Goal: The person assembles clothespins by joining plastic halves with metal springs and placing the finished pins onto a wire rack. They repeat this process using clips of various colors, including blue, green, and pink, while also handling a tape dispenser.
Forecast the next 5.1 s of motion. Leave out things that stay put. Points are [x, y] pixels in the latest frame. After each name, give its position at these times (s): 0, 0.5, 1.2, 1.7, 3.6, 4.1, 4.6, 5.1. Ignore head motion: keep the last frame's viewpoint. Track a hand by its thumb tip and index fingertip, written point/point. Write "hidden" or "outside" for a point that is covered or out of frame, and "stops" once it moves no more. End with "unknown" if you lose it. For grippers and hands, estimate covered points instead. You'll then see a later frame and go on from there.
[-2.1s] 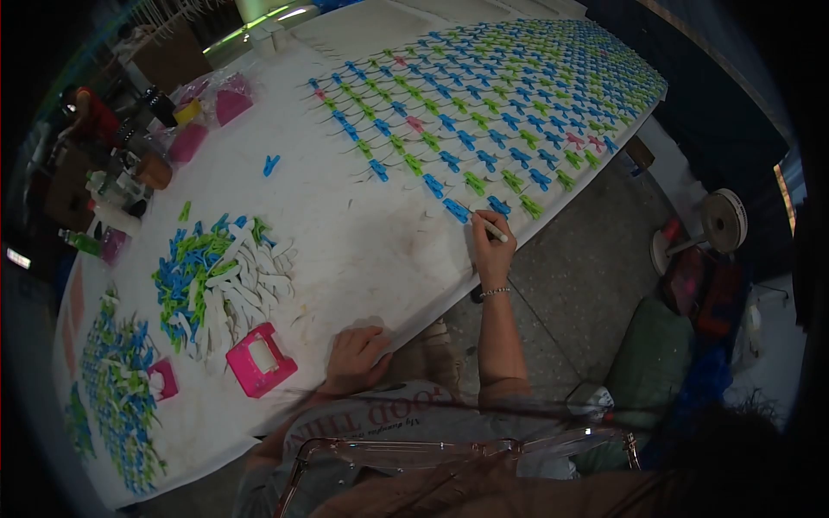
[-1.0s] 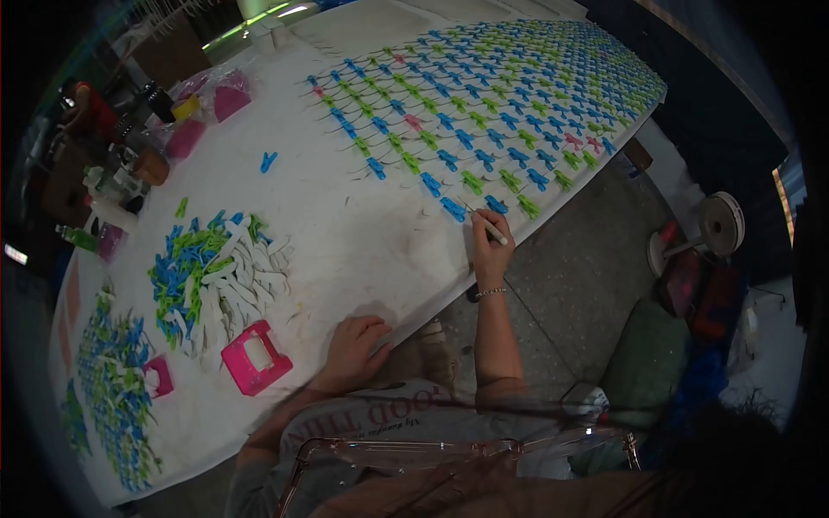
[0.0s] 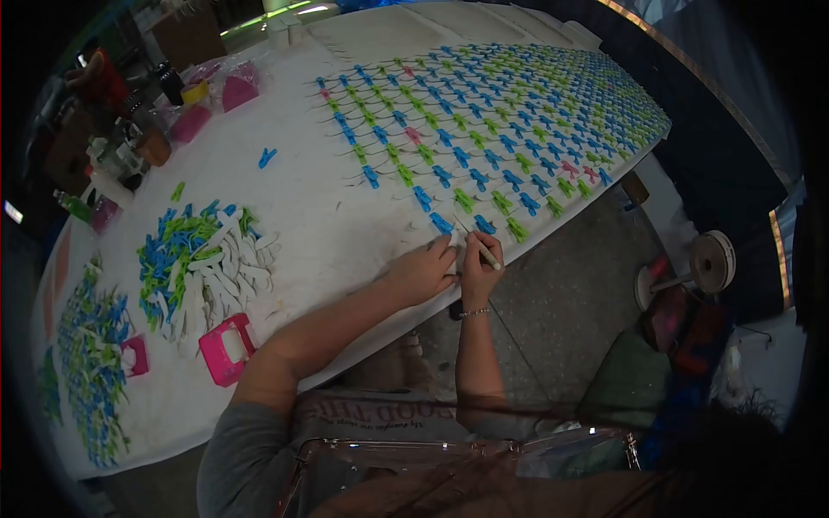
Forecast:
thin pick tool with pale handle: [482, 250] [483, 249] [451, 243] [473, 241] [478, 243] [488, 243] [471, 287] [421, 302]
left hand: [454, 281]/[453, 254] [453, 280]/[451, 257] [447, 289]/[444, 263] [448, 286]/[446, 254] [448, 282]/[445, 253] [441, 291]/[440, 264] [340, 387]/[340, 370] [298, 408]/[295, 400]
right hand: [473, 236]/[473, 235] [474, 237]/[474, 234] [441, 235]/[445, 221] [476, 234]/[474, 223] [464, 229]/[465, 229] [474, 229]/[478, 228] [465, 271]/[464, 273] [419, 288]/[425, 293]

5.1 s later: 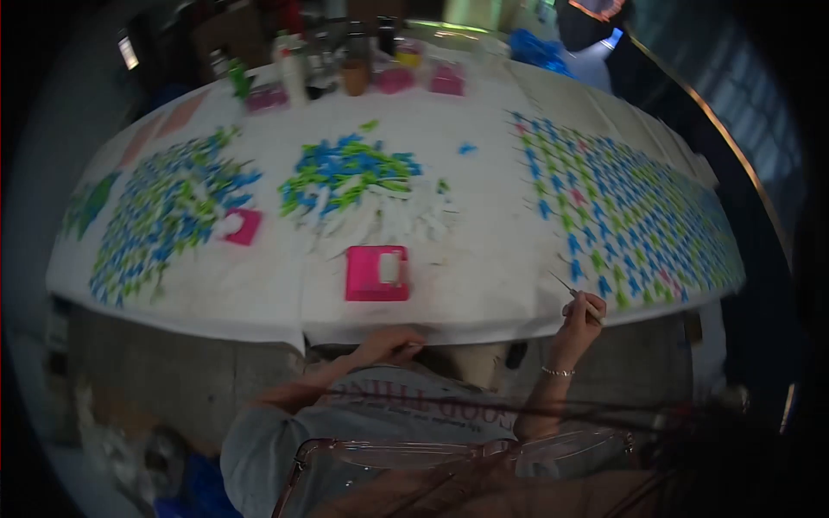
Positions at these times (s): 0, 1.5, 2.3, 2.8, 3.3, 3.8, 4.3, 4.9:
thin pick tool with pale handle: [582, 300] [232, 229] [233, 239] stops
thin white strip: hidden hidden [317, 206] [306, 201] [368, 247] [370, 252] [370, 254] [388, 262]
left hand: [417, 350]/[420, 341] [316, 359]/[315, 348] [321, 226]/[311, 220] [290, 208]/[291, 206] [355, 230]/[358, 229] [357, 236]/[355, 232] [358, 239]/[356, 235] [369, 264]/[364, 259]
right hand: [581, 292]/[582, 298] [237, 237]/[235, 234] [343, 421]/[318, 413] [387, 273]/[371, 260] [388, 265]/[384, 255] [387, 262]/[384, 253] [389, 263]/[385, 255] [414, 267]/[408, 261]

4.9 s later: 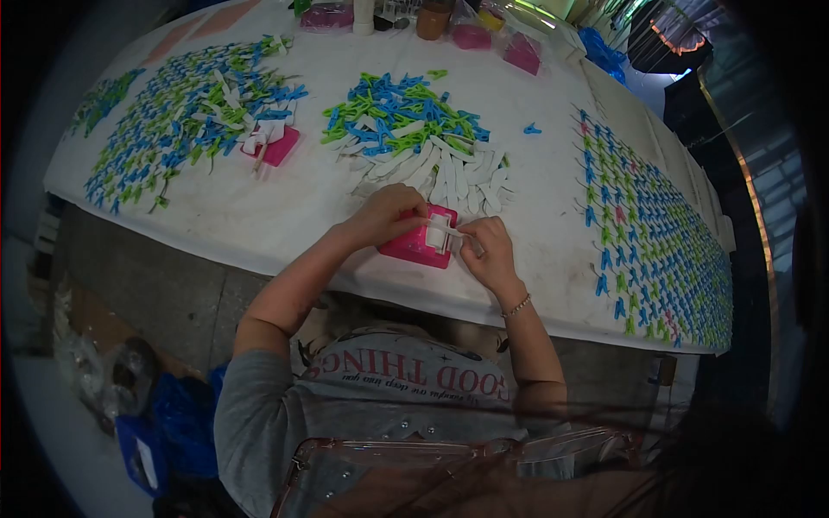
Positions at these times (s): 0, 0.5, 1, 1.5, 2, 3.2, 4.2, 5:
blue clothespin: [531, 129] [531, 129] [531, 129] [531, 129] [531, 129] [531, 129] [493, 155] [454, 237]
thin white strip: [443, 227] [463, 204] [440, 206] [450, 231] [478, 214] [360, 156] [387, 171] [445, 224]
pile of white strips: [438, 175] [438, 175] [438, 175] [438, 175] [438, 175] [385, 167] [392, 158] [392, 158]
left hand: [422, 223]/[418, 216] [442, 226]/[437, 221] [438, 204]/[442, 181] [427, 227]/[431, 214] [456, 230]/[458, 216] [368, 189]/[354, 173] [389, 198]/[375, 176] [426, 248]/[426, 214]
right hand: [467, 239]/[464, 231] [458, 218]/[471, 190] [440, 230]/[447, 208] [463, 243]/[462, 224] [499, 220]/[490, 188] [352, 128]/[353, 109] [497, 168]/[500, 166] [463, 252]/[474, 232]

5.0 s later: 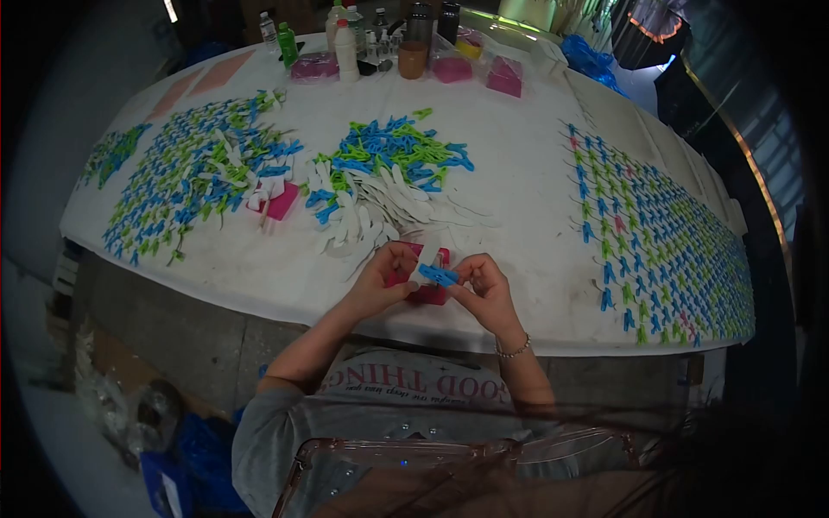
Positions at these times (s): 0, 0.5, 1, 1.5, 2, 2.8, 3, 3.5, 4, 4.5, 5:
blue clothespin: [439, 276] [488, 280] [592, 257] stops
thin white strip: [426, 265] [490, 270] [592, 250] [588, 246] [588, 246] hidden hidden hidden hidden hidden hidden
thin white strip: hidden hidden hidden hidden hidden [427, 233] [421, 247] [428, 265] [452, 242] [428, 248] [444, 268]
left hand: [415, 289]/[412, 257] [424, 285]/[425, 247] [388, 259]/[380, 243] [388, 258]/[384, 245] [389, 257]/[387, 245] [400, 232]/[400, 216] [408, 232]/[410, 222] [407, 259]/[405, 253] [436, 271]/[429, 266] [420, 245]/[422, 220] [422, 270]/[424, 255]
right hand: [450, 289]/[458, 269] [501, 290]/[500, 290] [595, 263]/[597, 265] [593, 260]/[593, 262] [537, 232]/[537, 230] [451, 244]/[450, 234] [435, 263]/[435, 254] [449, 274]/[446, 266] [449, 255]/[457, 231] [435, 269]/[438, 250] [465, 278]/[462, 260]

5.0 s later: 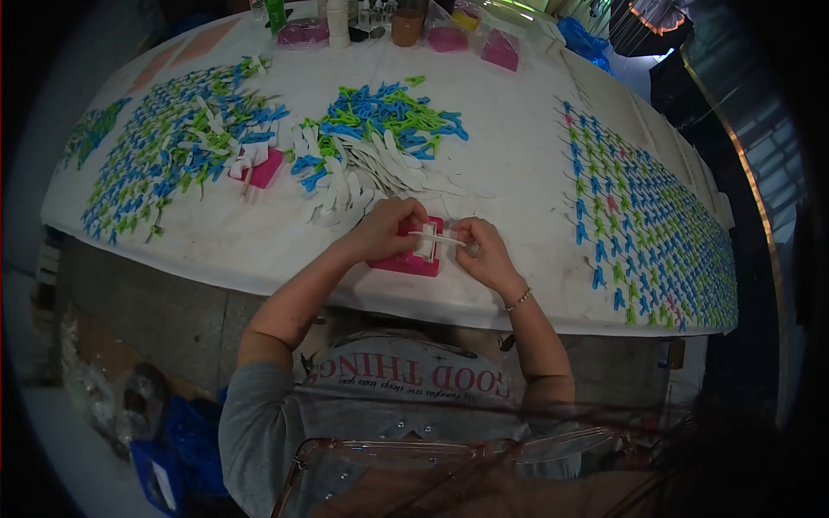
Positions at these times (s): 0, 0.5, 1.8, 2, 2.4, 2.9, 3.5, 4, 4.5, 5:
blue clothespin: hidden hidden [422, 248] [421, 251] [466, 243] [495, 247] [495, 243] [505, 250] stops
thin white strip: [439, 238] [447, 210] [406, 239] [408, 238] [456, 225] [491, 229] [492, 225] [504, 234] stops
pile of white strips: [367, 172] [367, 172] [367, 172] [367, 172] [365, 175] [357, 169] [305, 184] [298, 184] [294, 174] [296, 177]
left hand: [416, 240]/[418, 224] [428, 235]/[428, 218] [395, 263]/[393, 234] [396, 263]/[395, 235] [407, 194]/[421, 151] [393, 199]/[410, 176] [328, 202]/[341, 194] [316, 258]/[333, 219] [421, 194]/[428, 173] [414, 199]/[416, 187]
right hand: [460, 249]/[457, 231] [472, 196]/[464, 174] [438, 265]/[446, 245] [437, 261]/[439, 246] [484, 245]/[480, 244] [513, 253]/[509, 252] [513, 250]/[510, 249] [518, 258]/[516, 257] [510, 260]/[512, 257] [509, 262]/[511, 259]

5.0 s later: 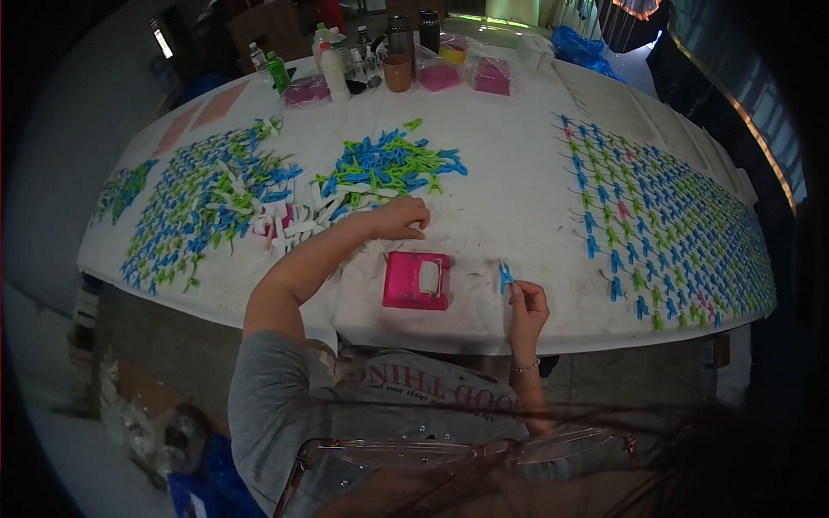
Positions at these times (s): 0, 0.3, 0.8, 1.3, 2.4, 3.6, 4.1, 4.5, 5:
blue clothespin: [505, 276] [504, 277] [504, 277] [503, 278] [507, 275] [619, 331] [626, 319] [626, 318] [619, 288]
thin white strip: [503, 263] [502, 263] [501, 264] [498, 264] [502, 257] [617, 321] [623, 310] [624, 308] [618, 279]
pile of white strips: [311, 231] [307, 256] [296, 234] stops
pile of blue and green clothespins: [389, 166] [389, 166] [395, 164] [391, 167] [401, 183] [403, 193] stops
left hand: [419, 239]/[419, 228] [348, 242]/[350, 233] [388, 193]/[386, 186] [367, 146]/[365, 141] [443, 133]/[433, 125] [341, 267]/[339, 257] stops
right hand: [514, 287]/[516, 284] [514, 286]/[515, 283] [514, 285]/[514, 284] [511, 285]/[512, 285] [512, 285]/[516, 285] [621, 339]/[624, 339] [627, 326]/[631, 324] [629, 325]/[632, 324] [621, 297]/[622, 292]

